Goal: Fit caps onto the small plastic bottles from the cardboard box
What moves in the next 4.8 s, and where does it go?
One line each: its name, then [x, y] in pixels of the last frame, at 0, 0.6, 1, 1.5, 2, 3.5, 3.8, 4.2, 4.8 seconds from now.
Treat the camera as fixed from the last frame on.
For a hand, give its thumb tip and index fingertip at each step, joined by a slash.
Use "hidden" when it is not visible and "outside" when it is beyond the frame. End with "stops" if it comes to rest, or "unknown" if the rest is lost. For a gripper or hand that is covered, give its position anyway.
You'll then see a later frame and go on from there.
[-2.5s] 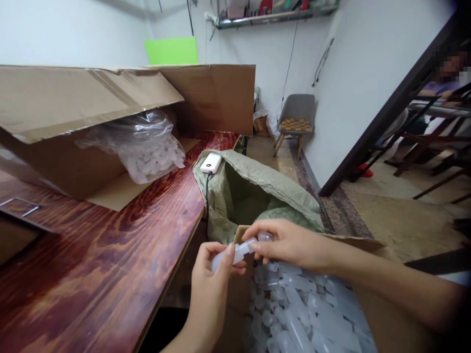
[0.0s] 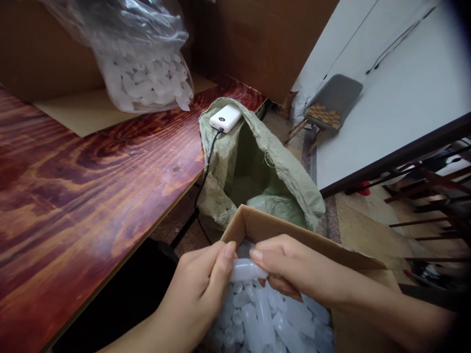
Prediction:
small translucent plastic bottle: hidden hidden hidden [258, 290] [244, 271] [245, 290] [247, 294] [241, 288] [271, 305]
small translucent cap: hidden hidden hidden [255, 208] [262, 249] [260, 276] [263, 283] [259, 278] [299, 302]
left hand: [233, 248]/[233, 286] [247, 311]/[257, 294] [248, 333]/[261, 318] [254, 298]/[247, 283] [252, 283]/[248, 274] [251, 317]/[239, 297] [249, 321]/[236, 298] [248, 312]/[240, 292] [255, 333]/[234, 287]
right hand: [249, 256]/[274, 284] [274, 194]/[270, 206] [251, 219]/[235, 216] [254, 212]/[246, 201] [268, 261]/[252, 244] [281, 337]/[249, 275] [288, 326]/[256, 271] [261, 292]/[258, 281] [298, 330]/[302, 311]

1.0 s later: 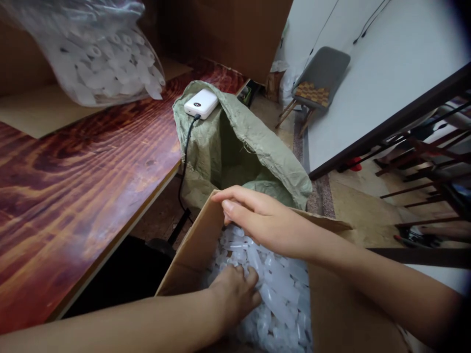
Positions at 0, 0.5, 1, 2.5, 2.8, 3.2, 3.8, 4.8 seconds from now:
small translucent plastic bottle: hidden [244, 272] [224, 256] [227, 274] [229, 277] [221, 273] [244, 286] hidden
small translucent cap: hidden [225, 190] [234, 232] [232, 259] [237, 265] [236, 260] [271, 279] hidden
small translucent plastic bottle: hidden hidden hidden hidden hidden hidden [227, 261] [208, 224]
left hand: [243, 311]/[255, 296] [240, 280]/[234, 267] [232, 266]/[229, 258] [232, 299]/[221, 281] [231, 302]/[219, 282] [230, 294]/[224, 276] [238, 312]/[219, 272] [218, 229]/[215, 225]
right hand: [224, 203]/[211, 202] [222, 195]/[216, 185] [241, 242]/[223, 228] [247, 315]/[223, 259] [258, 303]/[233, 255] [237, 274]/[236, 263] [266, 306]/[276, 287] [239, 196]/[237, 199]

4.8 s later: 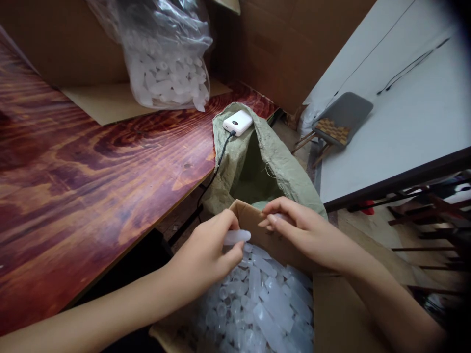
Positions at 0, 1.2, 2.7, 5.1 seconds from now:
small translucent plastic bottle: [234, 237] [234, 237] [243, 256] hidden
small translucent cap: [274, 219] [256, 233] [264, 256] hidden
left hand: [243, 245]/[240, 240] [241, 211]/[239, 237] [245, 223]/[239, 253] unknown
right hand: [269, 217]/[264, 219] [267, 244]/[252, 230] [259, 260]/[274, 269] [222, 241]/[227, 241]

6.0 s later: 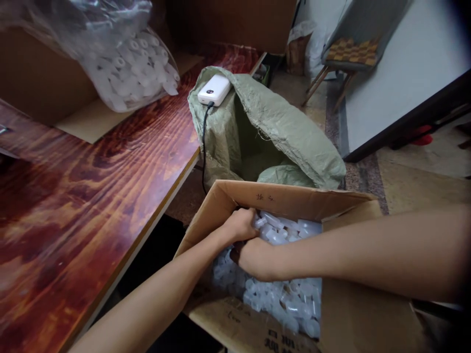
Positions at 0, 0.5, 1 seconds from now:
left hand: [260, 228]/[256, 218] [252, 231]/[251, 216] [255, 218]/[248, 209]
right hand: [233, 271]/[229, 261] [237, 275]/[242, 274] [209, 264]/[217, 283]

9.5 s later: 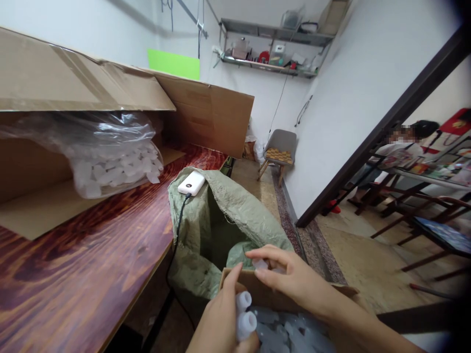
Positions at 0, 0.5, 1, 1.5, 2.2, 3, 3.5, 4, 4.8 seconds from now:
small translucent plastic bottle: [241, 302] [244, 306] [244, 306] [244, 305] [245, 306] [281, 251] hidden hidden hidden
small translucent plastic bottle: [245, 325] [247, 330] [249, 330] [248, 329] [250, 330] [239, 315] [252, 320] [242, 313] [242, 320]
small translucent cap: [261, 265] [254, 300] [254, 303] [254, 301] [253, 302] [307, 254] hidden hidden hidden
small translucent cap: hidden hidden hidden hidden hidden hidden hidden [259, 282] [248, 312]
left hand: [239, 333]/[239, 265] [242, 337]/[243, 266] [240, 338]/[247, 272] [239, 338]/[251, 276] [242, 339]/[253, 276] [237, 325]/[245, 277] [261, 326]/[253, 328] [252, 301]/[251, 297] [237, 286]/[244, 291]
right hand: [255, 274]/[248, 260] [256, 317]/[243, 301] [247, 300]/[259, 304] [254, 306]/[261, 305] [257, 311]/[252, 299] [297, 260]/[299, 272] [268, 248]/[269, 240] [258, 290]/[246, 277] [259, 324]/[244, 316]

